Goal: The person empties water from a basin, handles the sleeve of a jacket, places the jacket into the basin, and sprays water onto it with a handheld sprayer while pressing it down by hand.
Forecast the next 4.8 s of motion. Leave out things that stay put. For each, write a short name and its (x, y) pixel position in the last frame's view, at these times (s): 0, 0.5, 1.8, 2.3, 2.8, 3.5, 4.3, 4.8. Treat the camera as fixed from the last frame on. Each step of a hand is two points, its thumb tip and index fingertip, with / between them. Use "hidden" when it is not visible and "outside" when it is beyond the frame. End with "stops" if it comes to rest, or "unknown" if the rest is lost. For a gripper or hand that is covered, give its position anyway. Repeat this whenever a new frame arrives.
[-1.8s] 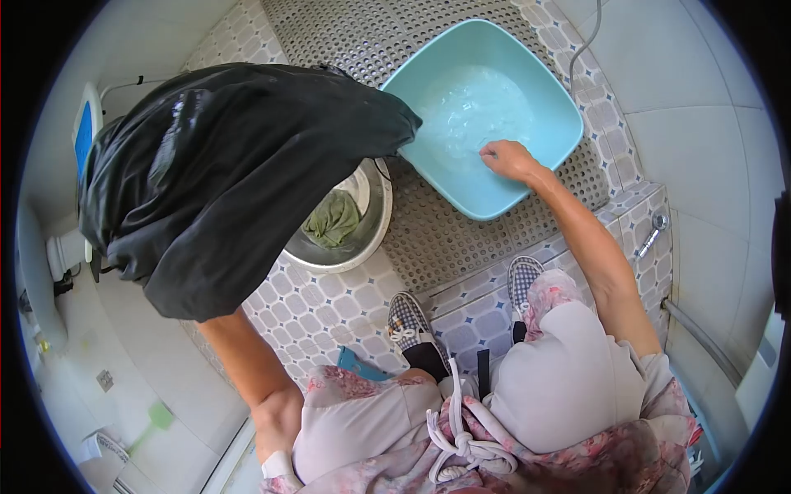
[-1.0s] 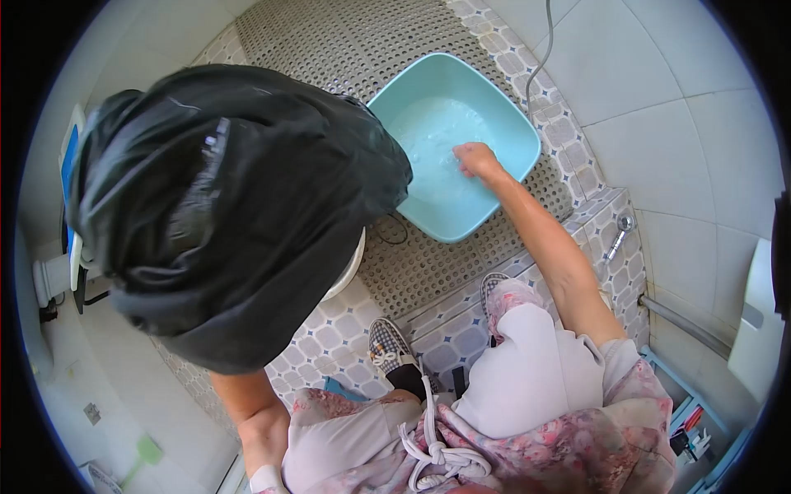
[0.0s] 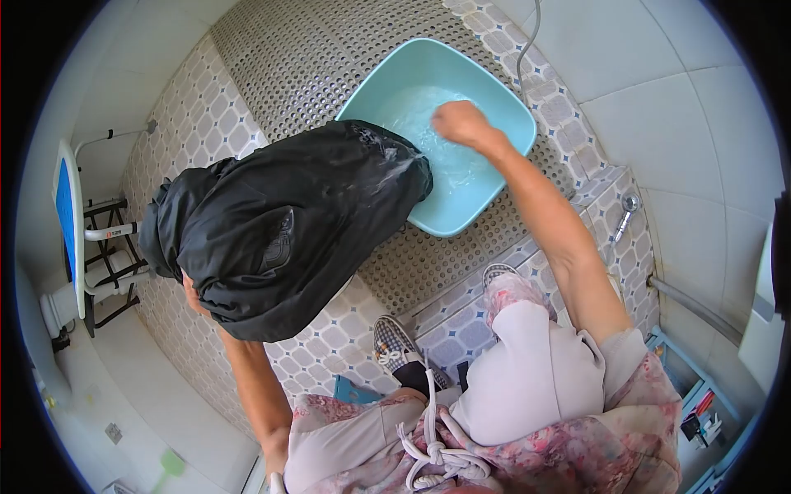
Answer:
dark green-black jacket: hidden hidden (288, 224) (289, 223) (290, 227) (296, 206) (400, 180) (256, 171)
right hand: (439, 122)/(441, 122) (371, 182)/(368, 202) (426, 127)/(419, 124) (392, 128)/(388, 117) (360, 136)/(355, 125) (453, 79)/(446, 74) (469, 158)/(480, 154) (397, 22)/(414, 27)

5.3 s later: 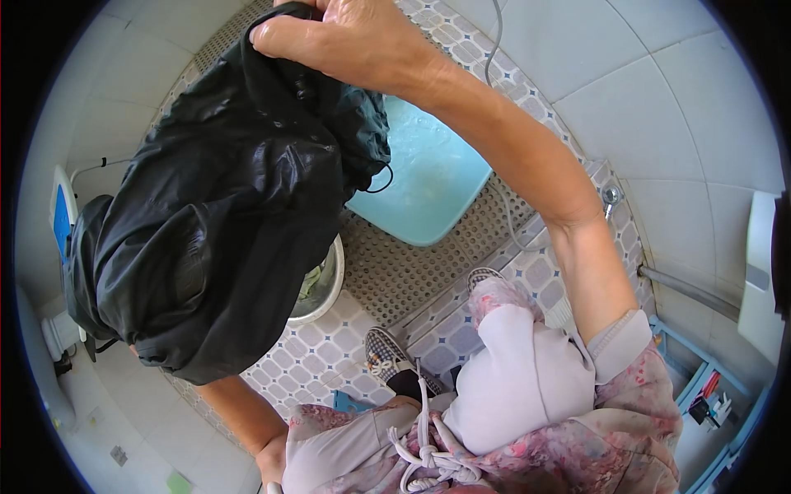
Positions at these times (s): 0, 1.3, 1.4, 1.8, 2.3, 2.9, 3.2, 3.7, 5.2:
dark green-black jacket: (229, 204) (251, 205) (256, 205) (268, 211) (272, 218) (273, 243) (286, 239) (302, 245) (328, 183)
left hand: (142, 315)/(140, 290) (169, 274)/(179, 249) (171, 272)/(181, 249) (178, 267)/(188, 247) (185, 269)/(194, 249) (213, 285)/(214, 256) (221, 291)/(220, 265) (245, 315)/(226, 283) (252, 190)/(251, 183)
right hand: (263, 25)/(297, 44) (351, 36)/(349, 44) (355, 40)/(351, 50) (358, 65)/(352, 74) (354, 90)/(364, 98) (397, 177)/(400, 162) (392, 210)/(404, 186) (428, 234)/(420, 217) (429, 115)/(439, 103)

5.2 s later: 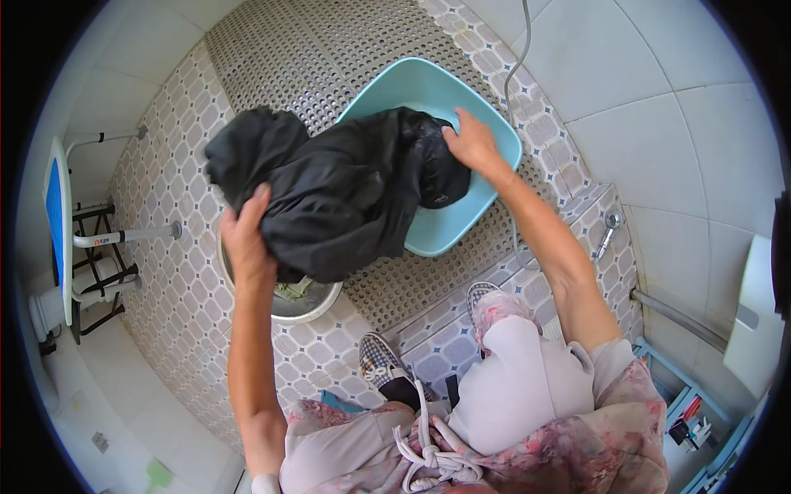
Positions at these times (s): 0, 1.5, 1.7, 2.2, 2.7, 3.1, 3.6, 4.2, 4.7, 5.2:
dark green-black jacket: (340, 185) (352, 191) (340, 194) (271, 206) (300, 203) (270, 230) hidden hidden hidden hidden
turquoise square plastic basin: (433, 105) (433, 105) (433, 105) (433, 105) (433, 105) (433, 105) (433, 105) (422, 129) (324, 63) (314, 85)
left hand: (262, 188)/(260, 179) (320, 169)/(314, 159) (298, 188)/(293, 177) (234, 251)/(233, 233) unknown
right hand: (447, 124)/(457, 112) (408, 173)/(412, 159) (401, 169)/(405, 150) (300, 287)/(297, 287) (240, 336)/(203, 305) (238, 372)/(218, 355) (505, 161)/(530, 142) (500, 103)/(500, 98) (417, 29)/outside (467, 29)/outside

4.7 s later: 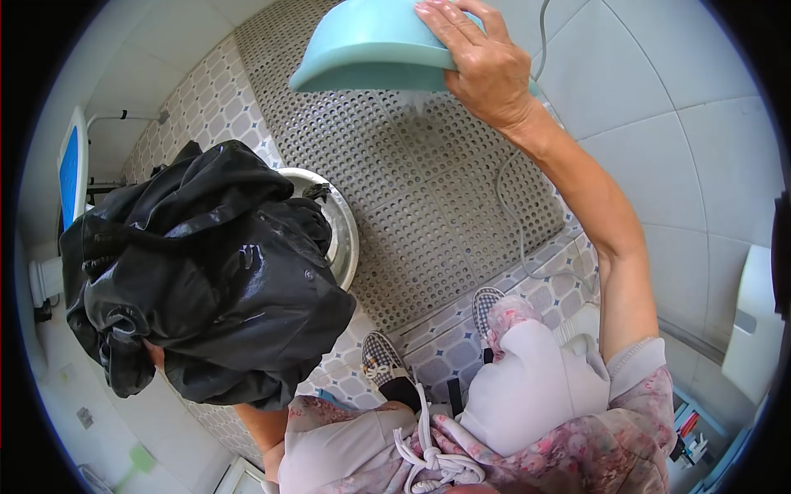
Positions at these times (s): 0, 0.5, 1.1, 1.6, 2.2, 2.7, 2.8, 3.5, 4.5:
turquoise square plastic basin: (389, 49) (393, 63) (438, 164) (458, 163) (434, 171) (435, 171) (435, 170) (434, 171) (427, 173)
right hand: (450, 39)/(432, 5) (491, 43)/(495, 14) (504, 148)/(500, 145) (503, 151)/(499, 150) (506, 159)/(504, 159) (506, 158)/(508, 158) (506, 158)/(507, 158) (507, 157)/(512, 155) (388, 168)/(388, 165)

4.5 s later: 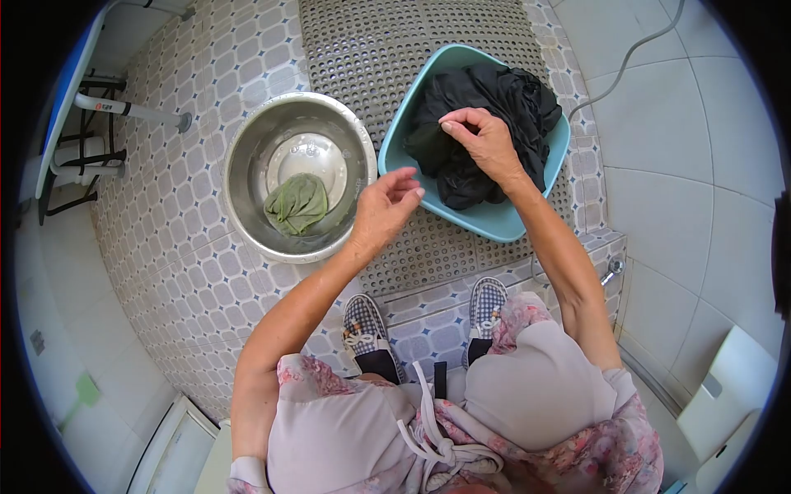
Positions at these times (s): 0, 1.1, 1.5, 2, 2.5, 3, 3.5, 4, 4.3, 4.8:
dark green-black jacket: (494, 105) (478, 130) (476, 137) (480, 139) (480, 141) (473, 147) stops
left hand: (419, 193)/(412, 173) (380, 207)/(401, 204) (378, 235)/(400, 235) (389, 229)/(401, 231) (391, 211)/(406, 223) (407, 232)/(418, 234) (413, 247)/(417, 243) (397, 242)/(407, 247) (403, 247)/(403, 256) (422, 273)/(415, 259)
right hand: (447, 128)/(446, 125) (454, 201)/(439, 157) (444, 203)/(434, 190) (425, 194)/(426, 189) (427, 195)/(421, 179) (436, 236)/(447, 220) (441, 240)/(445, 230) (459, 240)/(464, 231) (465, 231)/(471, 223) (443, 254)/(449, 237)

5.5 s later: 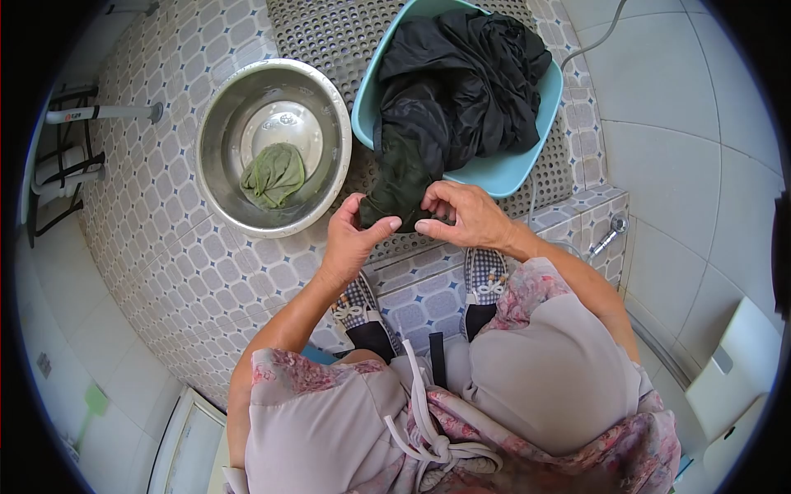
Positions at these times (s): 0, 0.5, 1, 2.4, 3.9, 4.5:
left hand: (396, 222)/(385, 203) (404, 239)/(391, 233) (414, 256)/(404, 248) (375, 209)/(374, 211) (370, 176)/(398, 172) (394, 199)/(399, 184)
right hand: (421, 228)/(437, 213) (437, 206)/(452, 207) (457, 213)/(457, 207) (458, 159)/(462, 152) (479, 150)/(476, 156) (474, 155)/(472, 158)

